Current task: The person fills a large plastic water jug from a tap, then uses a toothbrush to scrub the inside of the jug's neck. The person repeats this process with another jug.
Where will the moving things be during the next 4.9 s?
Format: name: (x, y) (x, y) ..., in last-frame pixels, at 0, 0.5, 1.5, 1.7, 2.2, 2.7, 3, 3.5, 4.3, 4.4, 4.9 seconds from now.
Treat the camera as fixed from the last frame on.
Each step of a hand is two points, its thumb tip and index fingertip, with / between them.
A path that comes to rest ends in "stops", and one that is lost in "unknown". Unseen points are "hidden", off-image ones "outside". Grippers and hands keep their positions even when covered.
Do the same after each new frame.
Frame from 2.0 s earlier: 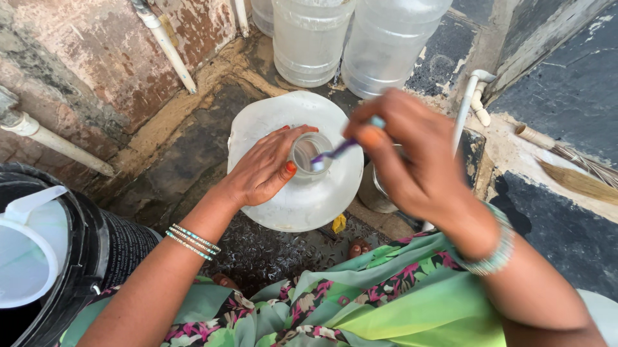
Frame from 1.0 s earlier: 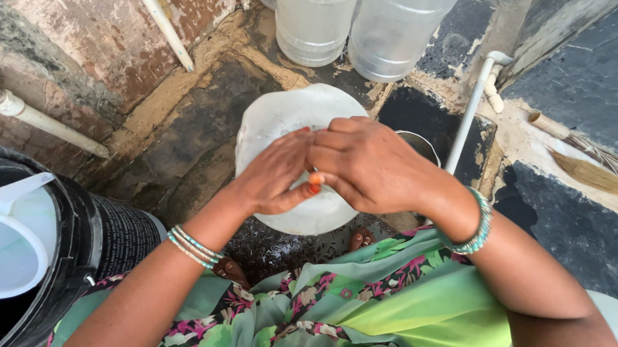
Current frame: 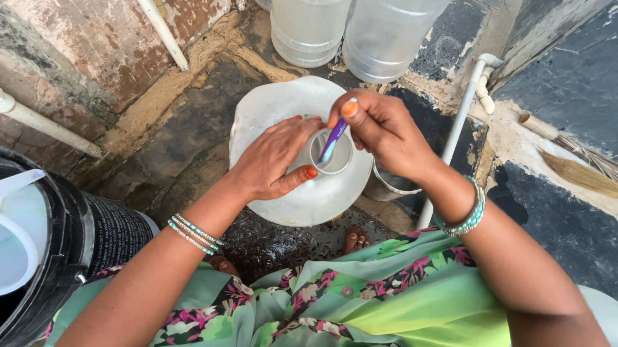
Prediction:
purple and teal toothbrush: (334, 137) (323, 151) (336, 157) (328, 155) (318, 141) (315, 143) (337, 124) (330, 130) (370, 133) (353, 133) (371, 135)
left hand: (316, 173)/(319, 122) (311, 203)/(314, 128) (312, 194)/(320, 121) (314, 186)/(318, 120) (325, 159)/(306, 111) (311, 171)/(311, 103) (323, 185)/(316, 103) (320, 186)/(311, 104) (320, 184)/(310, 105) (321, 182)/(307, 104) (332, 167)/(313, 109)
right hand: (345, 108)/(335, 126) (317, 126)/(319, 137) (356, 152)/(353, 155) (324, 133)/(328, 139) (314, 137)/(320, 133) (321, 119)/(319, 122) (341, 80)/(334, 104) (331, 94)/(330, 108) (401, 112)/(386, 122) (379, 114)/(369, 121) (403, 111)/(390, 127)

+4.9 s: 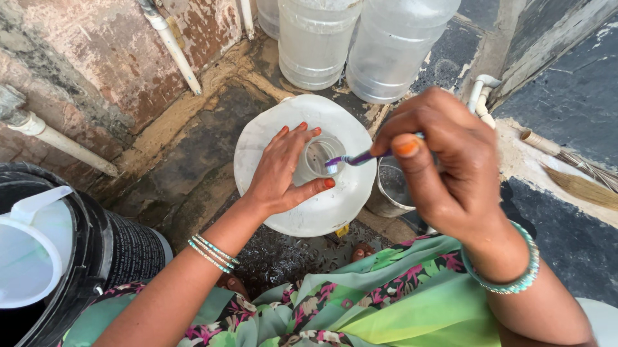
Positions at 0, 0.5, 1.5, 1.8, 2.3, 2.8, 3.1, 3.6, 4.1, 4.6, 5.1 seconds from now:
purple and teal toothbrush: (367, 156) (350, 154) (373, 172) (382, 178) (353, 172) (337, 168) (322, 147) (317, 171) (382, 147) (362, 152) (338, 156)
large translucent plastic water jug: (305, 166) (308, 167) (311, 175) (311, 171) (317, 180) (314, 177) (299, 167) (287, 174) stops
left hand: (335, 185)/(317, 131) (322, 186)/(324, 137) (328, 201)/(332, 145) (322, 193)/(329, 142) (336, 211)/(343, 163) (333, 207)/(336, 149) (329, 182)/(318, 132) (299, 201)/(319, 141) (301, 218)/(316, 138) (296, 217)/(312, 135) (302, 219)/(317, 140)
right hand: (393, 136)/(384, 149) (361, 125)/(360, 139) (332, 160)/(337, 166) (421, 169)/(404, 174) (331, 195)/(338, 184) (340, 137)/(338, 155) (348, 132)/(335, 134) (325, 153)/(321, 151) (430, 111)/(410, 123) (406, 121)/(394, 138) (350, 127)/(343, 137)

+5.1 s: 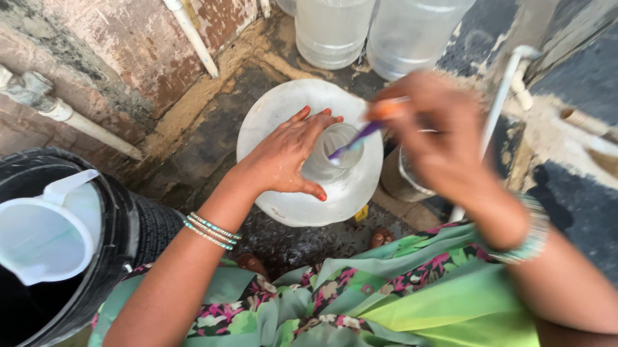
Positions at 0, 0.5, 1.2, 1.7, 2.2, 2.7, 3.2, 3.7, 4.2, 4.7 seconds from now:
purple and teal toothbrush: (363, 133) (353, 145) (401, 155) (380, 162) (355, 152) (339, 145) (332, 146) (351, 161) hidden hidden
large translucent plastic water jug: (309, 153) (311, 154) (313, 155) (313, 157) (316, 161) (311, 158) (302, 156) (312, 161) stops
left hand: (322, 202)/(338, 119) (325, 206)/(338, 123) (324, 206)/(343, 127) (324, 207)/(344, 130) (330, 213)/(349, 151) (328, 208)/(340, 127) (309, 213)/(324, 123) (319, 220)/(342, 131) (330, 215)/(351, 149) (328, 211)/(350, 144)
right hand: (377, 100)/(368, 112) (357, 116)/(359, 120) (440, 132)/(429, 139) (417, 142)/(413, 154) (342, 176)/(343, 164) (361, 111)/(347, 124) (349, 121)/(337, 127) (344, 152)/(343, 143) (333, 165)/(338, 158) (333, 168)/(337, 162)

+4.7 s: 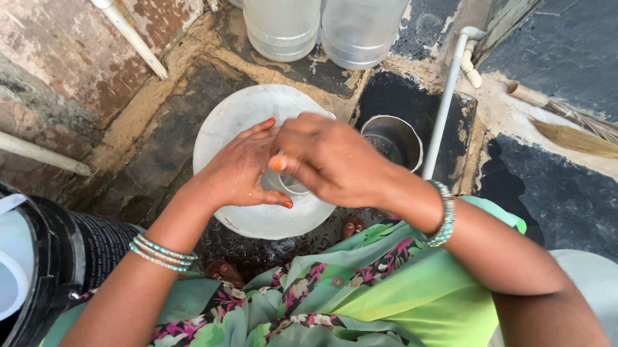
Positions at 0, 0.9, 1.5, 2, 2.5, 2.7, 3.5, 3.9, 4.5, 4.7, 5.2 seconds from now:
purple and teal toothbrush: hidden (298, 159) (290, 166) (280, 138) (289, 146) (305, 124) (319, 110) (348, 94) (330, 101) (299, 124) (291, 116)
large translucent plastic water jug: (267, 162) (264, 156) (266, 157) (259, 146) (270, 145) (272, 141) (268, 141) (267, 143) (265, 141) (267, 140) (261, 136)
left hand: (289, 208)/(303, 138) (292, 195)/(287, 125) (295, 196)/(275, 129) (294, 161)/(266, 116) (293, 177)/(282, 116) (298, 173)/(287, 113) (305, 163)/(279, 107) (305, 163)/(280, 109) (303, 159)/(274, 105) (305, 158)/(276, 103) (292, 151)/(254, 93)
right hand: (281, 166)/(286, 158) (305, 141)/(307, 146) (280, 154)/(281, 146) (283, 134)/(275, 122) (287, 132)/(287, 125) (322, 86)/(315, 94) (352, 69)/(339, 86) (401, 29)/(372, 55) (382, 53)/(362, 75) (306, 96)/(305, 104) (297, 96)/(294, 99)

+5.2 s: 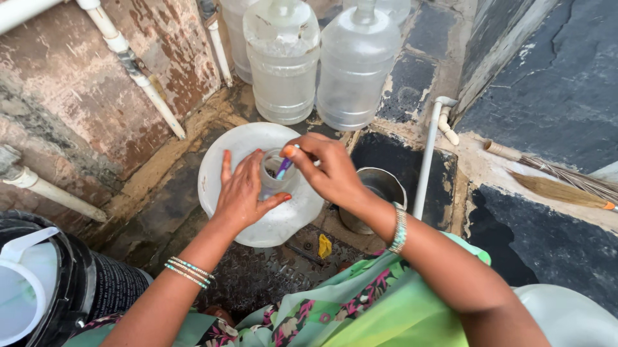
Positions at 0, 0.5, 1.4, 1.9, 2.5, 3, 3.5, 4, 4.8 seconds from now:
purple and teal toothbrush: (284, 167) (280, 137) (290, 152) (291, 157) (294, 152) (298, 153) (288, 166) (280, 172) (277, 168)
large translucent plastic water jug: (262, 185) (244, 185) (267, 182) (264, 183) (265, 183) (262, 183) (263, 186) stops
left hand: (288, 198)/(257, 151) (266, 190)/(225, 143) (305, 190)/(280, 150) (302, 189)/(278, 151) (300, 192)/(278, 152) (296, 185)/(273, 149) (297, 191)/(274, 156) (294, 196)/(273, 160) (294, 188)/(268, 158)
right hand: (289, 151)/(287, 153) (298, 105)/(289, 115) (288, 123)/(288, 133) (288, 127)/(290, 136) (301, 122)/(298, 134) (303, 129)/(305, 143) (286, 142)/(291, 152) (268, 147)/(275, 153) (274, 137)/(278, 150)

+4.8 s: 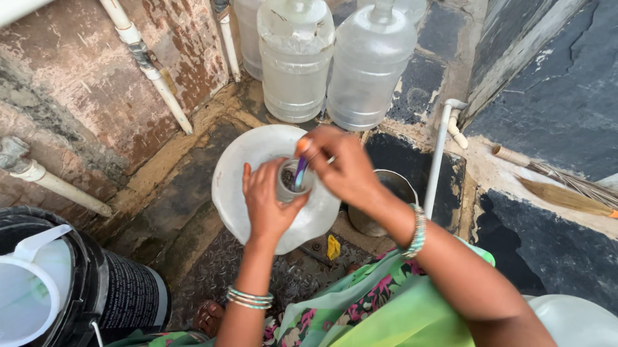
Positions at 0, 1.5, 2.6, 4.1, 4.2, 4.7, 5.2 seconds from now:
purple and teal toothbrush: (300, 172) (301, 186) (302, 197) (306, 187) (309, 179) (312, 182) (313, 189)
large translucent plastic water jug: (277, 189) (281, 197) (283, 202) (279, 197) (279, 197) (281, 198) (285, 199)
left hand: (310, 190)/(285, 159) (310, 209)/(299, 167) (306, 219)/(304, 174) (310, 208)/(304, 167) (309, 208)/(303, 167) (313, 209)/(309, 167) (315, 213)/(311, 171)
right hand: (299, 140)/(301, 153) (296, 160)/(300, 167) (288, 174)/(298, 179) (306, 160)/(304, 164) (317, 150)/(312, 157) (315, 151)/(313, 159) (309, 165)/(313, 167)

